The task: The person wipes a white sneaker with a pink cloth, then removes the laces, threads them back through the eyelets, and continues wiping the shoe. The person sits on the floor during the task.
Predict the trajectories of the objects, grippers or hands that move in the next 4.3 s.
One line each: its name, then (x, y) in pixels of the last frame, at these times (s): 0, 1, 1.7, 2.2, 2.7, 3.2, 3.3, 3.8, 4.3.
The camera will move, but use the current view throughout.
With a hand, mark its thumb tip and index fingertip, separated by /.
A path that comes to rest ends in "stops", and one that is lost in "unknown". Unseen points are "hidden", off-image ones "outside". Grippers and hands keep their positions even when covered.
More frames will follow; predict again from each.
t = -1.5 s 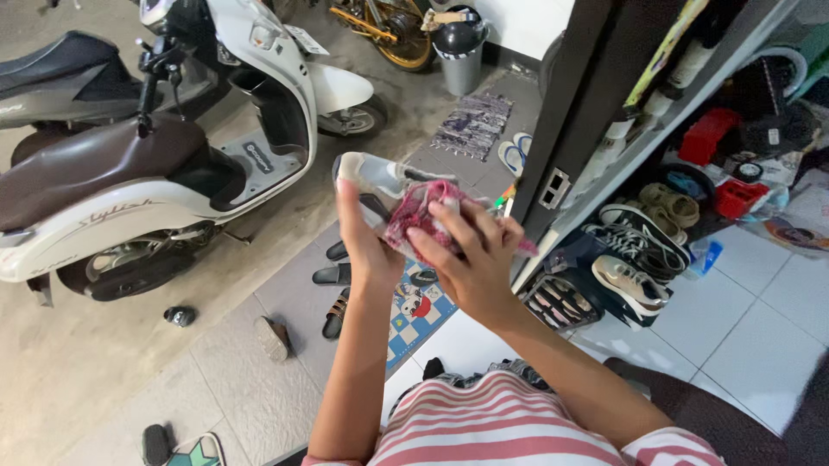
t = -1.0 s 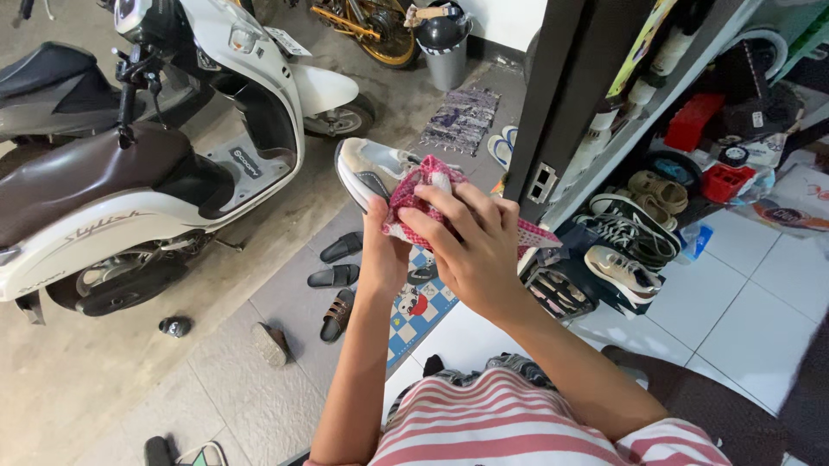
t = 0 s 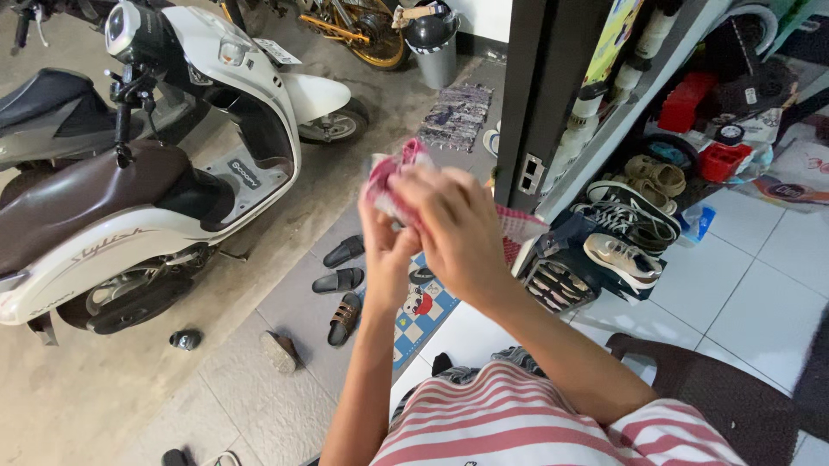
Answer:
white and beige sneaker without laces: (389, 207) (359, 215) (371, 227) (406, 247) (400, 243) (412, 249) (427, 258) (427, 264) (436, 266)
pink and white cloth: (402, 184) (404, 203) (462, 234) (438, 228) (437, 235) (452, 227) (465, 217) (462, 221) (466, 225)
left hand: (416, 224)/(381, 176) (308, 224)/(338, 192) (315, 226)/(344, 192) (353, 231)/(397, 209) (349, 221)/(400, 204) (363, 223)/(406, 208) (384, 228)/(436, 225) (381, 232)/(427, 225) (393, 239)/(431, 233)
right hand: (410, 211)/(399, 177) (430, 236)/(405, 218) (464, 217)/(464, 185) (437, 227)/(437, 208) (446, 237)/(439, 218) (450, 227)/(450, 213) (470, 203)/(473, 192) (467, 208)/(464, 194) (457, 225)/(460, 207)

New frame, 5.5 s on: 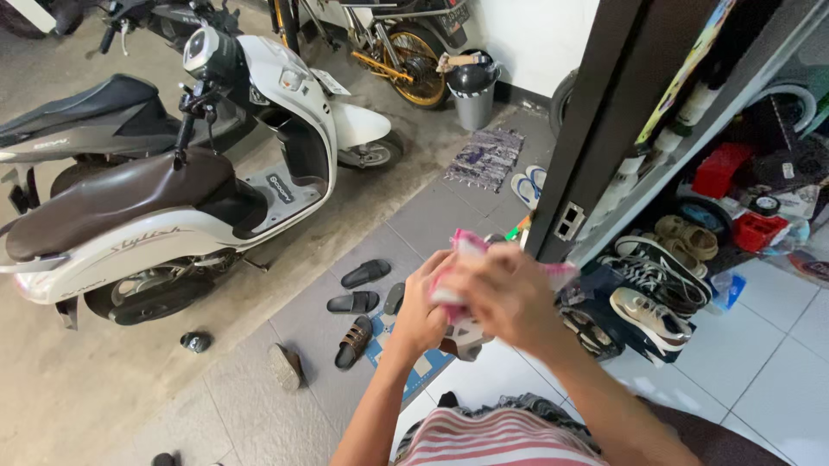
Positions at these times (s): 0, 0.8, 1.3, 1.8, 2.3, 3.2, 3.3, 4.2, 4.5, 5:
white and beige sneaker without laces: (461, 324) (468, 312) (493, 299) (522, 317) (509, 286) (482, 215) (491, 216) (510, 210) (502, 206) (500, 228)
pink and white cloth: (466, 269) (490, 246) (527, 240) (603, 252) (558, 262) (486, 172) (488, 169) (501, 164) (495, 163) (498, 186)
black-framed window with cartoon print: (684, 71) (684, 71) (684, 71) (684, 71) (684, 71) (684, 71) (684, 71) outside outside outside
left hand: (457, 301)/(467, 255) (454, 302)/(463, 259) (466, 284)/(482, 239) (486, 305)/(513, 274) (488, 256)/(504, 243) (449, 218)/(459, 202) (460, 222)/(467, 203) (486, 217)/(482, 199) (477, 213)/(475, 197) (472, 237)/(472, 216)
right hand: (474, 290)/(453, 280) (485, 246)/(474, 231) (535, 238)/(532, 221) (594, 265)/(625, 255) (613, 263)/(606, 242) (652, 137)/(646, 140) (654, 129)/(649, 130) (687, 86)/(684, 49) (644, 72)/(632, 46) (579, 46)/(573, 23)

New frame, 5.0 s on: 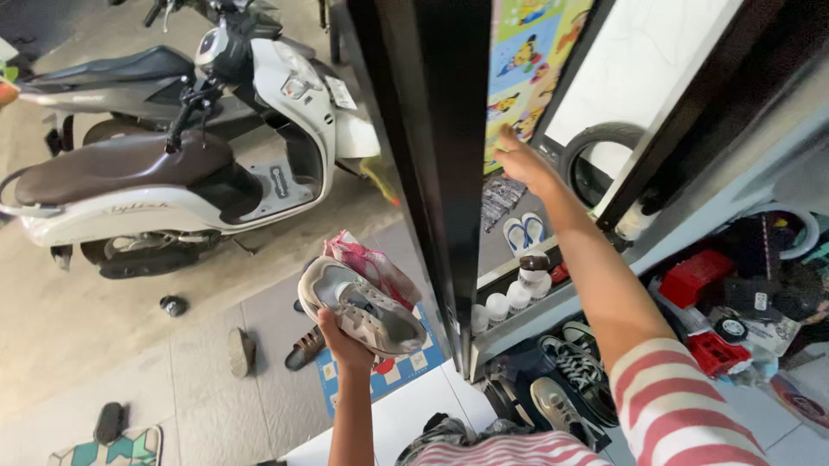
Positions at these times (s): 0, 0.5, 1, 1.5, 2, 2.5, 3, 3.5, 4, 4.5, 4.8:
white and beige sneaker without laces: (360, 307) (366, 297) (365, 310) (369, 340) (381, 403) (359, 421) (385, 414) (411, 404) (465, 422) (555, 419) (522, 439)
pink and white cloth: (373, 265) (378, 261) (377, 275) (376, 298) (387, 353) (379, 381) (407, 383) (434, 397) (520, 407) (609, 378) (565, 406)
black-framed window with cartoon print: (531, 71) (542, 75) (469, 159) stops
left hand: (319, 311)/(343, 286) (328, 301)/(353, 282) (326, 312)/(350, 290) (330, 343)/(357, 319) (337, 399)/(374, 355) (315, 401)/(368, 383) (355, 390)/(395, 385) (371, 372)/(411, 363) (416, 402)/(444, 374) (509, 405)/(527, 384) (479, 431)/(495, 405)
right hand: (496, 147)/(502, 122) (503, 160)/(514, 129) (519, 177)/(531, 137) (472, 292)/(477, 284) (394, 379)/(394, 336) (371, 396)/(378, 355) (397, 387)/(413, 361) (425, 397)/(440, 370) (513, 412)/(513, 377) (609, 381)/(601, 359) (563, 408)/(558, 388)

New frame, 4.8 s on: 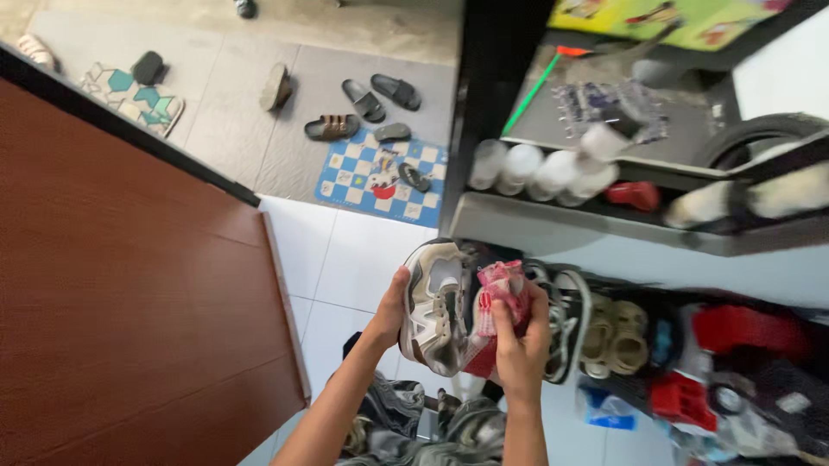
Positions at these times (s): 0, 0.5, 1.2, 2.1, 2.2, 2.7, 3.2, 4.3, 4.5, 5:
white and beige sneaker without laces: (437, 306) (401, 299) (422, 388) (401, 399) (395, 398) (449, 400) (428, 386) (432, 379) (427, 381) (417, 386)
pink and white cloth: (500, 300) (423, 312) (441, 443) (420, 465) (431, 457) outside (455, 461) (418, 464) (442, 459) (454, 455)
left hand: (402, 267)/(438, 265) (366, 284)/(396, 264) (401, 390)/(410, 331) (374, 398)/(381, 362) (352, 389)/(375, 362) (416, 389)/(455, 378) (417, 395)/(455, 397) (403, 383)/(445, 396) (402, 381)/(438, 383) (390, 386)/(424, 379)
right hand: (495, 299)/(508, 281) (414, 321)/(429, 299) (437, 438)/(461, 423) outside (425, 465)/(423, 451) outside outside/(453, 464) outside (423, 465)/outside (454, 454)/(450, 456)

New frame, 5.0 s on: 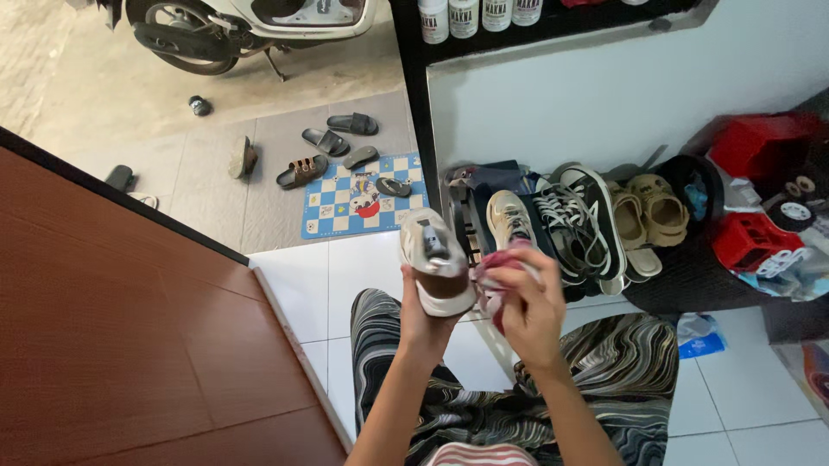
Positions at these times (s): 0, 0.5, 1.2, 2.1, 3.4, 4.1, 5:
white and beige sneaker without laces: (435, 261) (417, 247) (421, 250) (449, 294) (460, 296) (465, 319) (437, 314)
pink and white cloth: (500, 274) (495, 275) (477, 280) (496, 275) (534, 287) (515, 242) (508, 294)
left hand: (403, 268)/(442, 256) (411, 278)/(425, 254) (408, 276)/(445, 262) (418, 295)/(465, 297) (423, 292)/(454, 281) (453, 319)/(458, 280) (400, 331)/(428, 278)
right hand: (502, 282)/(494, 270) (466, 305)/(465, 303) (460, 303)/(450, 305) (501, 262)/(511, 256) (534, 256)/(542, 243) (501, 267)/(494, 255) (537, 262)/(528, 252)

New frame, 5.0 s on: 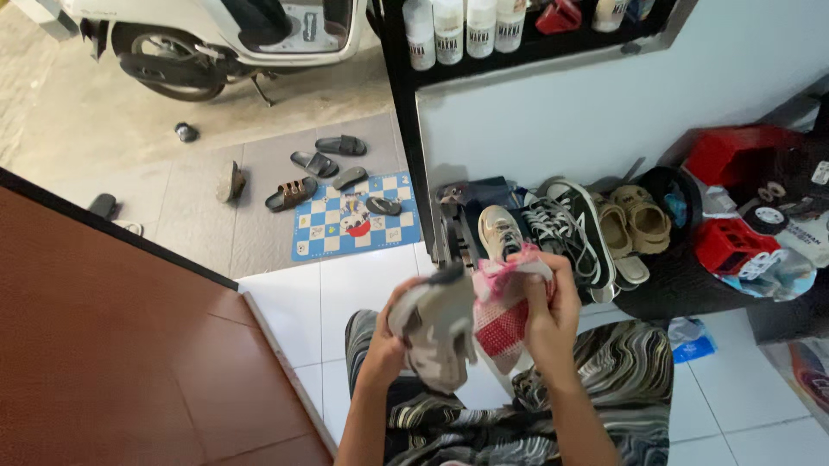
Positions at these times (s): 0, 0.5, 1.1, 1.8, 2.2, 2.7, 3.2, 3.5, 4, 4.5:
white and beige sneaker without laces: (437, 328) (442, 341) (431, 316) (445, 313) (466, 296) (390, 259) (429, 278) (413, 285) (448, 312) (423, 295)
pink and white cloth: (506, 304) (510, 316) (492, 301) (545, 287) (500, 214) (447, 319) (480, 263) (435, 289) (455, 258) (434, 303)
left hand: (400, 346)/(425, 291) (403, 329)/(443, 309) (403, 327)/(432, 286) (421, 312)/(440, 290) (442, 292)/(455, 279) (361, 274)/(383, 256) (436, 286)/(415, 263) (420, 301)/(413, 270) (450, 319)/(434, 276) (414, 303)/(423, 284)
right hand: (533, 271)/(523, 262) (533, 304)/(538, 241) (520, 307)/(578, 250) (562, 284)/(576, 276) (488, 251)/(505, 242) (452, 353)/(446, 330) (464, 286)/(481, 267) (412, 340)/(433, 277) (439, 256)/(452, 231) (427, 304)/(441, 289)

